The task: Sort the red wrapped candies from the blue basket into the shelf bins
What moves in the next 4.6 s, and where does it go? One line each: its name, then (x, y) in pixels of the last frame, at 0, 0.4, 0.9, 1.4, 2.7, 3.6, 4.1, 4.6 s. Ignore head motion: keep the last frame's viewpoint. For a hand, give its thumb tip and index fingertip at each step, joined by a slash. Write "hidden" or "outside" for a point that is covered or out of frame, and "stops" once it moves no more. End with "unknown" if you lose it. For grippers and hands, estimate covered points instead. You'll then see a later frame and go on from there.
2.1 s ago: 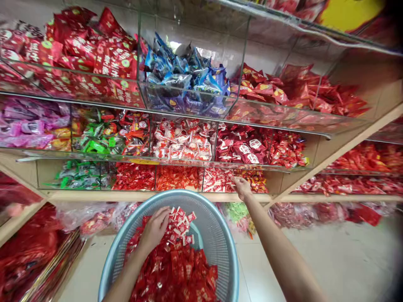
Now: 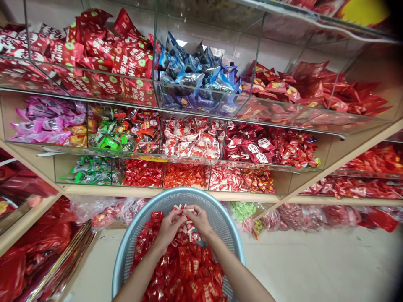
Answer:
small red-orange wrapped candy: hidden hidden (185, 211) (188, 210) (183, 207) (178, 204) (144, 255) hidden
left hand: (186, 216)/(185, 212) (180, 217)/(181, 215) (184, 211)/(184, 210) (187, 207)/(184, 206) (183, 212)/(184, 212) (179, 205)/(181, 202) (146, 259)/(148, 252) (174, 296)/(174, 282)
right hand: (185, 211)/(186, 210) (190, 206)/(190, 207) (190, 208)/(188, 207) (193, 205)/(192, 202) (185, 217)/(188, 210) (194, 210)/(198, 205) (191, 213)/(194, 207) (191, 212)/(193, 207)

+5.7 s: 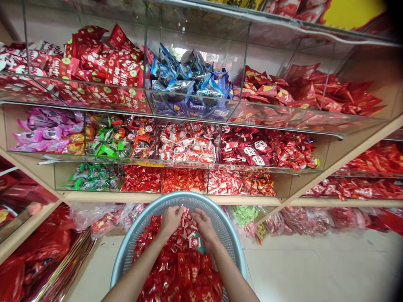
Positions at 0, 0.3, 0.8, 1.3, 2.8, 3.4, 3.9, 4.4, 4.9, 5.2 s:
left hand: (184, 206)/(180, 218) (183, 207)/(182, 214) (193, 226)/(194, 219) (172, 213)/(174, 210) (168, 214)/(170, 210) (167, 216)/(170, 211) (173, 216)/(178, 210) (174, 212)/(176, 206) (171, 216)/(175, 210) (172, 216)/(176, 212)
right hand: (192, 214)/(194, 209) (193, 215)/(194, 210) (192, 212)/(193, 211) (192, 211)/(193, 211) (221, 184)/(221, 182) (181, 213)/(182, 211) (180, 207)/(182, 205) (244, 184)/(242, 183) (219, 179)/(222, 172) (216, 179)/(218, 172)

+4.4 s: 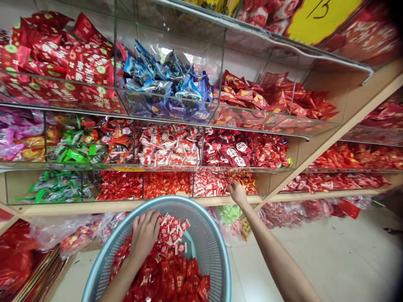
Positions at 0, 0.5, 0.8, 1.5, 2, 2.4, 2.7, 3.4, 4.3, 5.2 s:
few red-and-white wrapped candies: hidden hidden hidden hidden (210, 182) (182, 231) (176, 225) hidden hidden hidden
left hand: (158, 220)/(160, 213) (155, 224)/(158, 217) (156, 225)/(160, 220) (156, 226)/(161, 221) (145, 222)/(150, 215) (144, 219)/(145, 207) (143, 220)/(146, 210) (168, 237)/(171, 234) (166, 216)/(169, 214) (147, 209)/(150, 202)
right hand: (229, 185)/(226, 184) (204, 181)/(208, 175) (202, 181)/(204, 174) (202, 178)/(203, 177) (205, 181)/(205, 183) (179, 221)/(179, 223) (173, 220)/(177, 222) (170, 219)/(178, 220) (179, 223)/(181, 219) (181, 225)/(187, 220)

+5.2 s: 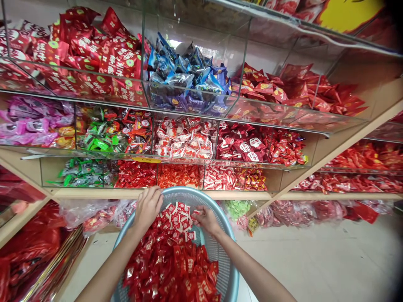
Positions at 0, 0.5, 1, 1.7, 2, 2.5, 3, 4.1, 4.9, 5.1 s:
left hand: (162, 196)/(164, 191) (154, 200)/(156, 192) (154, 200)/(155, 192) (154, 201)/(155, 193) stops
right hand: (192, 214)/(197, 210) (192, 212)/(194, 210) (198, 214)/(198, 215) (198, 241)/(192, 233) (196, 241)/(190, 234) (195, 218)/(193, 214) (189, 204)/(188, 200) (204, 180)/(203, 173) (205, 176)/(204, 172) (205, 175)/(205, 171)

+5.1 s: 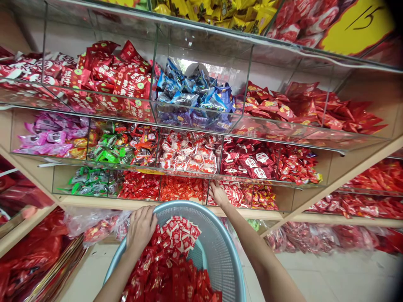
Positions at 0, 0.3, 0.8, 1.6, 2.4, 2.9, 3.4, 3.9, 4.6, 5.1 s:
right hand: (209, 188)/(209, 184) (211, 187)/(209, 184) (224, 188)/(224, 190) (181, 226)/(185, 232) (184, 225)/(189, 229) (193, 226)/(197, 232) (196, 226)/(198, 232) (192, 226)/(195, 232) (198, 230)/(198, 236) (194, 236)/(196, 233)

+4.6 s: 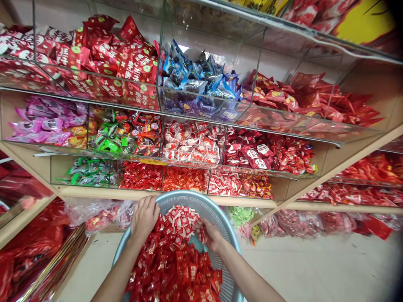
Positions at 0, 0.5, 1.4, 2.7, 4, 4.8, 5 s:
red-and-white wrapped candy: hidden hidden hidden hidden (231, 193) (189, 232) (189, 229)
left hand: (158, 205)/(158, 197) (157, 205)/(158, 197) (158, 204)/(157, 197) (158, 204)/(158, 197) (155, 203)/(157, 194) (187, 232)/(187, 232) (187, 231)/(185, 228)
right hand: (199, 218)/(200, 222) (196, 222)/(199, 220) (188, 209)/(190, 211) (225, 180)/(228, 178) (227, 191)/(229, 193) (184, 239)/(183, 239) (183, 236)/(183, 238)

